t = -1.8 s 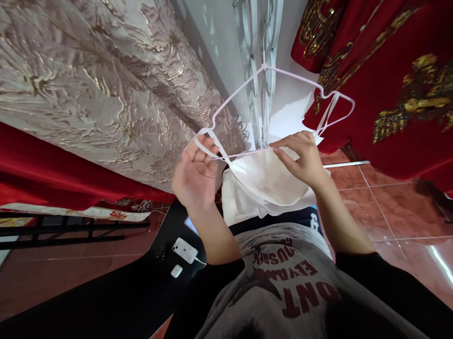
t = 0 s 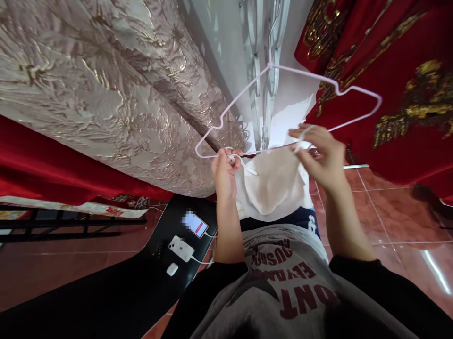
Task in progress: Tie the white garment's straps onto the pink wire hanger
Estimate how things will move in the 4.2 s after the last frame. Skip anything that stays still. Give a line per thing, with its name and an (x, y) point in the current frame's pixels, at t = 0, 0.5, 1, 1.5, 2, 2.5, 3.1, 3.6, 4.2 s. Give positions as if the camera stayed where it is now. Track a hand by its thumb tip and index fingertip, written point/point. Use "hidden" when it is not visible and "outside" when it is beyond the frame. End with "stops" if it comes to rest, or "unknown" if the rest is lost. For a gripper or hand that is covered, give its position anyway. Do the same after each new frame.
pink wire hanger: (277, 107) (276, 109) (275, 108) (275, 110) (271, 108) (272, 108) (274, 107) (272, 107) (258, 109)
white strappy garment: (273, 184) (254, 184) (259, 185) (262, 188) (266, 181) (266, 180) (262, 185) (251, 178) (263, 183)
left hand: (225, 144)/(230, 157) (184, 158)/(189, 157) (214, 162)/(207, 155) (202, 121)/(209, 137) (206, 144)/(217, 149) (205, 140)/(219, 148) (222, 157)/(232, 166) (194, 150)/(186, 139) (237, 144)/(246, 147)
right hand: (289, 149)/(287, 144) (280, 154)/(279, 155) (280, 153)/(280, 155) (277, 157)/(275, 155) (314, 140)/(316, 132) (322, 108)/(331, 104) (275, 154)/(269, 147) (272, 159)/(265, 147) (270, 160)/(264, 147)

